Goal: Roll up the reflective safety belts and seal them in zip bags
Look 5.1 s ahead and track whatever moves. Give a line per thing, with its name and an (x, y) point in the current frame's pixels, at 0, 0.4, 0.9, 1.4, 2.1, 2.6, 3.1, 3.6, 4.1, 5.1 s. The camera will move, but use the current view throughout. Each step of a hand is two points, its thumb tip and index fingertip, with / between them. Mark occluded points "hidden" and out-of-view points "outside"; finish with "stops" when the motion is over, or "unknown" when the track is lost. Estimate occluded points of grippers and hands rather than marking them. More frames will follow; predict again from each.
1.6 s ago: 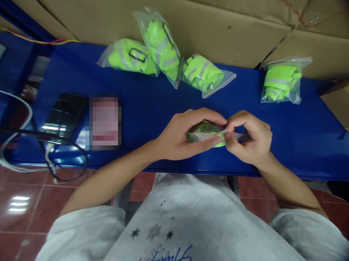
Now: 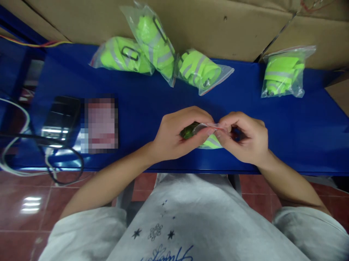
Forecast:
zip bag with rolled neon reflective belt: (207, 136) (208, 138) (199, 124) (196, 122) (222, 131) (221, 135) (221, 135) (229, 108) (244, 89) (253, 73)
zip bag with rolled neon reflective belt: (201, 70) (201, 70) (201, 70) (201, 70) (201, 70) (201, 70) (201, 70) (201, 70) (201, 70) (205, 82)
left hand: (214, 134)/(218, 131) (215, 137)/(219, 132) (192, 100)/(205, 106) (182, 93)/(202, 93) (212, 155)/(229, 130) (211, 150)/(225, 131) (212, 146)/(225, 129) (214, 124)/(212, 114) (213, 146)/(220, 129) (207, 101)/(202, 108)
right hand: (214, 133)/(219, 132) (213, 134)/(217, 133) (224, 125)/(226, 122) (223, 119)/(221, 120) (233, 106)/(227, 97) (218, 118)/(209, 113) (224, 120)/(213, 112) (218, 134)/(214, 119) (244, 122)/(227, 118) (218, 104)/(215, 109)

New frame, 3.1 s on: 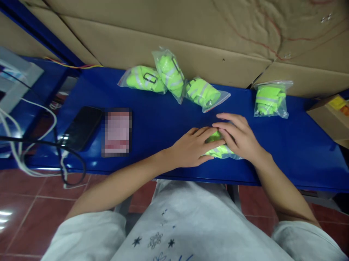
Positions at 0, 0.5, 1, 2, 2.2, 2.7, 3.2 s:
zip bag with rolled neon reflective belt: (221, 145) (227, 124) (239, 109) (246, 98) stops
zip bag with rolled neon reflective belt: (204, 94) (204, 94) (204, 94) (208, 102) (208, 103) (208, 106) (203, 116)
left hand: (213, 156)/(224, 141) (215, 136)/(213, 127) (214, 156)/(219, 141) (209, 117)/(205, 122) (211, 122)/(207, 124) (206, 126)/(207, 125) (217, 142)/(215, 143)
right hand: (223, 133)/(214, 126) (218, 145)/(215, 132) (240, 136)/(226, 132) (218, 120)/(216, 124) (219, 118)/(215, 125) (220, 118)/(221, 136) (219, 122)/(220, 121)

